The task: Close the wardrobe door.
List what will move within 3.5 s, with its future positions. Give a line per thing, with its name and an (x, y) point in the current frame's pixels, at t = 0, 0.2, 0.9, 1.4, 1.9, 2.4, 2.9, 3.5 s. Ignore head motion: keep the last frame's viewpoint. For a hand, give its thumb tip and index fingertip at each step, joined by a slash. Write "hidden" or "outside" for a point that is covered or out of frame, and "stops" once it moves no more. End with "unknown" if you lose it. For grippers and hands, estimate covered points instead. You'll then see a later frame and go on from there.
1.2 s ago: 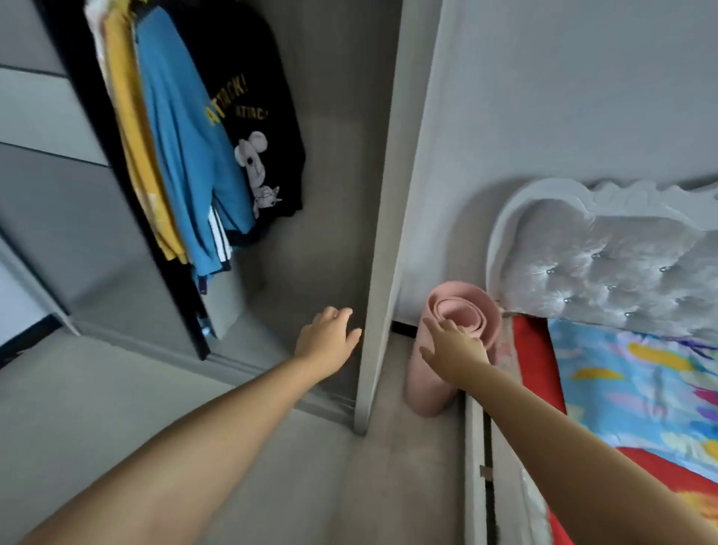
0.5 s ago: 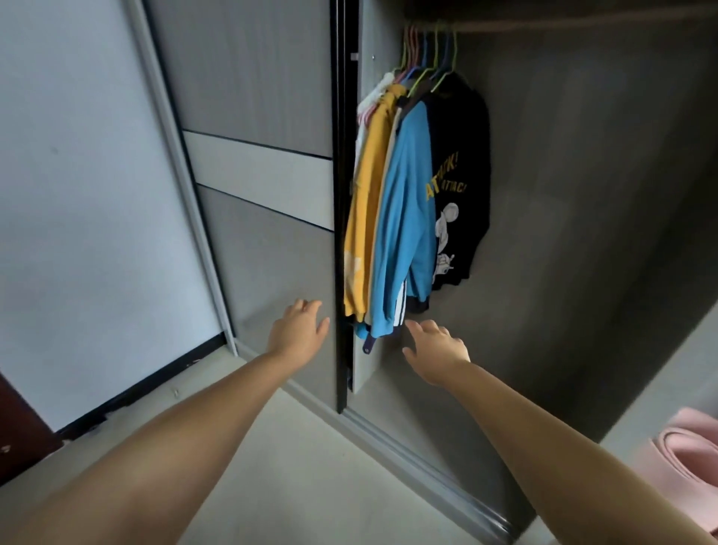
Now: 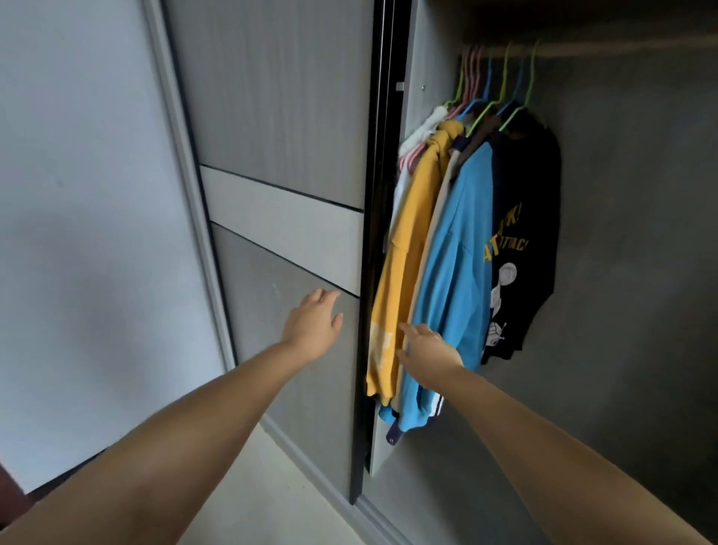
gray sliding wardrobe door: (283, 225) (283, 225) (297, 233) (324, 245) (409, 261) (515, 273) (574, 288) (579, 286)
left hand: (337, 313)/(335, 291) (341, 264)/(346, 241) (352, 224)/(377, 185) (422, 246)/(453, 206) (467, 293)/(500, 241) (540, 341)/(606, 271) (614, 377)/(711, 305) (660, 387)/outside
right hand: (401, 346)/(402, 322) (370, 302)/(382, 274) (375, 250)/(397, 240) (439, 277)/(461, 264) (607, 314)/(646, 253) (679, 303)/outside outside outside

